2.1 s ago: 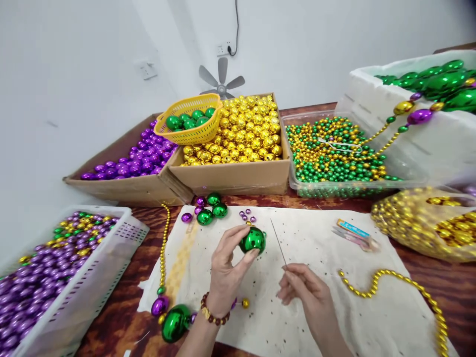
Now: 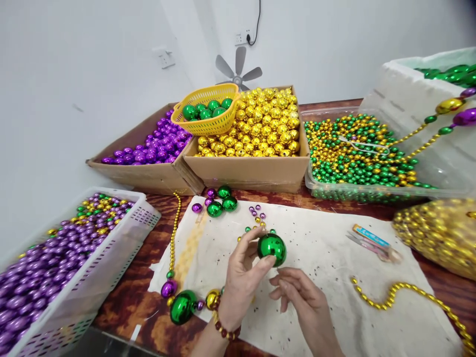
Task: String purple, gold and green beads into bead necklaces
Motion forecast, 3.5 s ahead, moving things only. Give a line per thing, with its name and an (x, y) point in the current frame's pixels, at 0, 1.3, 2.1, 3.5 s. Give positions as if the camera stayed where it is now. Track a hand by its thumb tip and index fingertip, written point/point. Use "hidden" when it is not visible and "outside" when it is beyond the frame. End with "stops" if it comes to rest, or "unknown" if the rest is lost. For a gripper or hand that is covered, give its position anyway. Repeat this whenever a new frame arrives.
large green bead: (271, 250) (281, 269) (289, 265) (285, 267)
long beading needle: hidden (267, 244) (279, 242) (271, 236)
left hand: (275, 260)/(266, 232) (242, 229)/(244, 229) (266, 211)/(270, 209) (265, 223)/(264, 215)
right hand: (284, 281)/(277, 276) (292, 286)/(290, 293) (299, 285)/(296, 292) (297, 290)/(294, 295)

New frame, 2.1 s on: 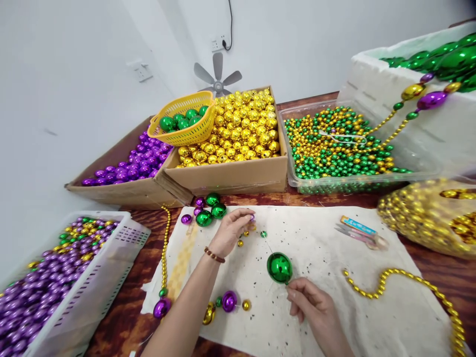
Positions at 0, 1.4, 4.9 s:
large green bead: (280, 268) (274, 271) (245, 315)
long beading needle: (269, 245) (259, 241) (285, 240)
small purple bead: (252, 217) (249, 227) (273, 311)
left hand: (251, 216)/(256, 213) (248, 230)/(248, 221) (228, 193)/(225, 183)
right hand: (290, 287)/(288, 295) (286, 294)/(286, 299) (300, 272)/(289, 264)

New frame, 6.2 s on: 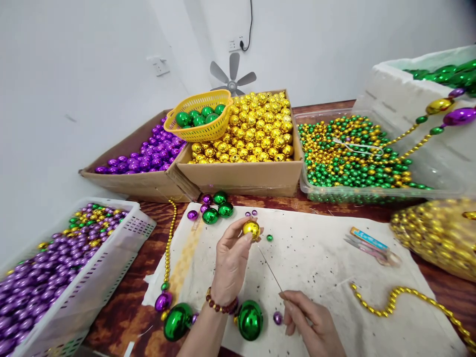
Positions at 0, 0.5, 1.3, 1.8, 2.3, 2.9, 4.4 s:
long beading needle: (270, 269) (272, 268) (282, 235) (287, 238) (273, 250) (267, 242) (261, 250)
medium gold bead: (251, 231) (254, 234) (288, 259) (296, 262) (283, 271) (282, 270) (278, 279)
small green bead: (269, 238) (269, 238) (269, 238) (270, 231) (254, 227) (276, 257) (270, 266)
medium purple bead: (193, 215) (193, 215) (193, 215) (193, 215) (193, 215) (193, 215) (247, 228)
left hand: (250, 233)/(249, 219) (253, 237)/(254, 222) (269, 257)/(268, 237) (271, 235)/(274, 233) (253, 226)/(255, 221) (233, 228)/(235, 218) (245, 228)/(245, 215)
right hand: (289, 302)/(279, 300) (289, 299)/(278, 295) (294, 276)/(288, 280) (306, 281)/(298, 281) (298, 292)/(290, 293) (294, 287)/(287, 290) (290, 294)/(283, 299)

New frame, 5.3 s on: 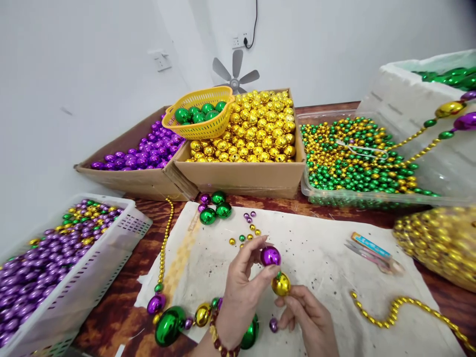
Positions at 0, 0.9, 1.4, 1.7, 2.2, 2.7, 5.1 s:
medium gold bead: (281, 285) (286, 283) (286, 287) (284, 285) (278, 274) (283, 288) (272, 325)
small green bead: hidden (277, 270) (276, 272) (275, 271) (277, 259) (290, 278) (274, 305)
medium purple bead: (270, 258) (267, 257) (265, 258) (263, 257) (279, 244) (301, 266) (283, 298)
small gold bead: (232, 241) (247, 236) (248, 237) (252, 239) (281, 230) hidden (311, 315)
large green bead: (207, 216) (207, 216) (207, 216) (207, 216) (207, 216) (207, 216) (212, 226)
left hand: (275, 266)/(269, 241) (242, 236)/(248, 232) (245, 233)/(253, 230) (249, 235)/(256, 234) (281, 226)/(283, 227) (313, 253)/(312, 252) (215, 232)/(213, 215)
right hand: (288, 295)/(283, 300) (298, 294)/(293, 302) (301, 300)/(298, 311) (299, 298)/(295, 309) (294, 279)/(290, 283) (319, 243)/(317, 248) unknown

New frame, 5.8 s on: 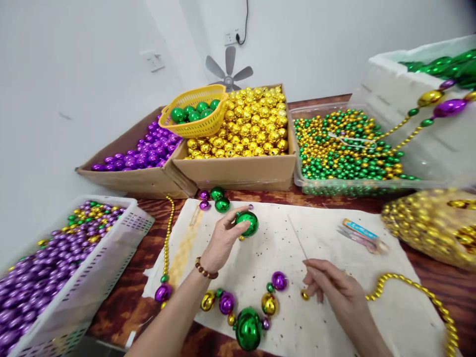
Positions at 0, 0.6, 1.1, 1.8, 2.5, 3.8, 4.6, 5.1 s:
long beading needle: (297, 238) (289, 251) (286, 248) (285, 219) (282, 222) hidden (308, 226) (298, 229)
large green bead: (247, 223) (266, 211) (271, 214) (304, 246) (306, 243) (296, 247) (303, 285) (303, 285)
small purple bead: hidden hidden hidden hidden (263, 203) (281, 236) (314, 262) (305, 263)
left hand: (248, 221)/(249, 209) (253, 199)/(264, 200) (258, 203)/(268, 199) (287, 232)/(290, 222) (263, 203)/(264, 203) (279, 224)/(280, 231) (228, 154)/(229, 152) (221, 138)/(213, 143)
right hand: (313, 271)/(304, 265) (312, 285)/(302, 277) (309, 281)/(299, 275) (310, 263)/(305, 263) (315, 260)/(311, 267) (307, 259)/(303, 263) (314, 255)/(306, 247) unknown

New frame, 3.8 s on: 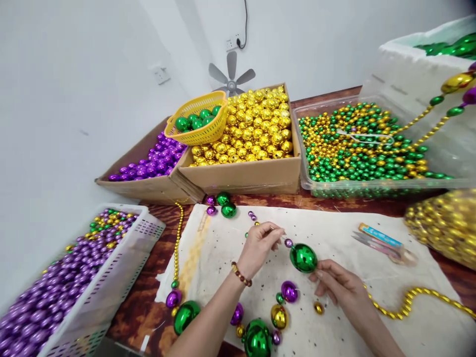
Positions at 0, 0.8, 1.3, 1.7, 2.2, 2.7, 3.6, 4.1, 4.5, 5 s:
long beading needle: hidden (317, 232) (307, 236) (298, 239) (286, 242) (285, 242) (287, 248) (292, 255) (312, 223) (298, 225)
large green bead: (303, 258) (308, 304) stops
small purple bead: (289, 242) (326, 272) (316, 274) (307, 275) (295, 277) (297, 277) (297, 277) (299, 277) stops
medium gold bead: hidden hidden hidden (226, 162) (258, 208) (263, 208) (270, 220) (283, 240) (317, 245) (308, 249)
left hand: (285, 231)/(286, 238) (229, 160)/(230, 158) (224, 143)/(216, 149) (230, 164)/(227, 154) (250, 203)/(256, 196) (260, 206)/(262, 196) (272, 227)/(267, 207) (288, 247)/(284, 224) (254, 224)/(257, 216) (249, 219)/(254, 215)
right hand: (318, 268)/(314, 272) (326, 264)/(316, 255) unknown

